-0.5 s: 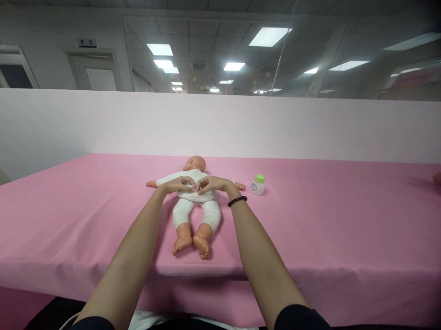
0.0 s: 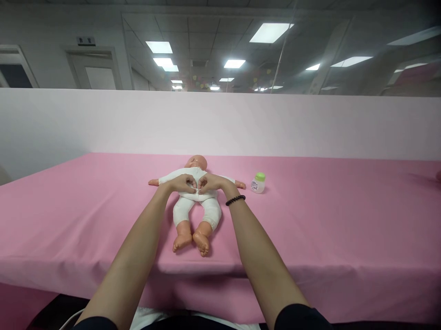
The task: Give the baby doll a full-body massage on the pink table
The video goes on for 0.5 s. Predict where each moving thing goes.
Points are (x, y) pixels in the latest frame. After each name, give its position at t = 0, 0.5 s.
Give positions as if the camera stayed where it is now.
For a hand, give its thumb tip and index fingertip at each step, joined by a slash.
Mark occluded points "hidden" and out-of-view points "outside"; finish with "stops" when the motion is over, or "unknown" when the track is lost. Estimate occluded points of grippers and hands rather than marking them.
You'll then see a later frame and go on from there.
left hand: (195, 192)/(194, 188) (196, 183)/(194, 182)
right hand: (202, 194)/(200, 191) (202, 185)/(200, 185)

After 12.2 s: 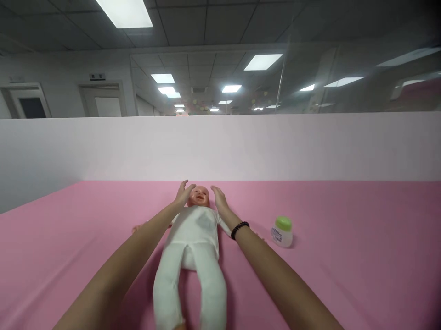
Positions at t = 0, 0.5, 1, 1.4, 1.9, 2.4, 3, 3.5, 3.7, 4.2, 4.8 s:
left hand: (195, 184)/(189, 181) (200, 191)/(200, 187) (199, 191)/(199, 186) (197, 191)/(200, 187) (197, 191)/(199, 186) (199, 191)/(199, 186) (199, 191)/(199, 186) (198, 192)/(200, 186) (200, 200)/(200, 185) (197, 206)/(199, 184) (197, 206)/(199, 184)
right hand: (212, 186)/(209, 185) (201, 191)/(201, 184) (203, 191)/(202, 185) (204, 192)/(201, 185) (204, 191)/(202, 185) (203, 191)/(202, 185) (203, 191)/(202, 185) (204, 192)/(202, 185) (198, 197)/(201, 184) (200, 205)/(201, 183) (201, 204)/(201, 184)

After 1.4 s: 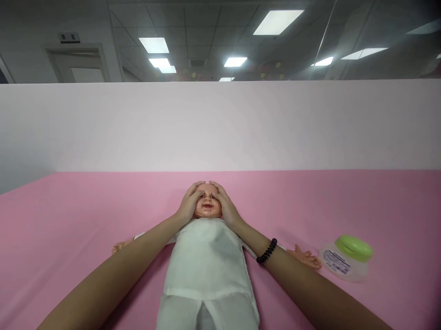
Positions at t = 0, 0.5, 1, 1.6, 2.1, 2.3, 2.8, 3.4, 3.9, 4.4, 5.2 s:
left hand: (204, 191)/(206, 184) (203, 191)/(205, 184) (205, 191)/(205, 183) (205, 191)/(205, 183) (204, 192)/(205, 183) (209, 208)/(206, 182) (205, 217)/(205, 180) (205, 216)/(206, 181) (206, 216)/(205, 181) (205, 216)/(206, 181) (202, 202)/(195, 183)
right hand: (214, 193)/(209, 182) (214, 192)/(209, 182) (212, 193)/(209, 182) (212, 193)/(209, 182) (213, 193)/(209, 182) (206, 203)/(208, 180) (210, 217)/(208, 180) (211, 215)/(208, 181) (209, 214)/(209, 180) (211, 214)/(209, 181) (215, 200)/(225, 188)

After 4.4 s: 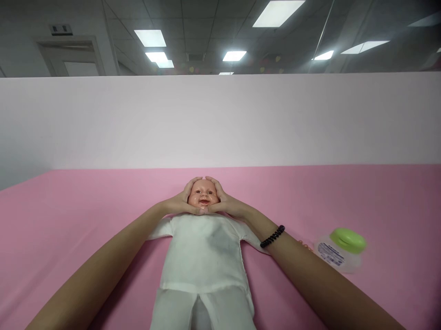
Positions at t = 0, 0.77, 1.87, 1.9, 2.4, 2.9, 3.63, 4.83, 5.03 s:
clear bottle with green cap: (342, 250) (342, 250) (342, 250) (340, 250) (293, 315) (318, 303) (348, 289) stops
left hand: (202, 212)/(203, 177) (199, 198)/(193, 179) (150, 237)/(150, 213) (150, 236)/(150, 211) (249, 243)/(262, 245) (219, 238)/(236, 240) unknown
right hand: (208, 209)/(206, 177) (212, 196)/(223, 183) (323, 229)/(322, 212) (327, 230)/(324, 216) (280, 294)/(266, 285) (302, 282)/(283, 274) unknown

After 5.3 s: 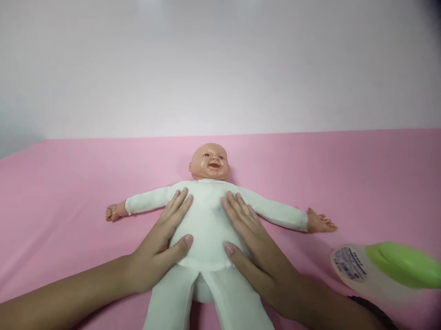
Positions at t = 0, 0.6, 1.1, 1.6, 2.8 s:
left hand: (190, 237)/(195, 200) (189, 234)/(191, 199) (189, 240)/(191, 199) (189, 239)/(189, 197) (174, 213)/(183, 183)
right hand: (227, 243)/(221, 202) (230, 236)/(221, 205) (228, 239)/(220, 205) (228, 241)/(217, 206) (248, 211)/(234, 188)

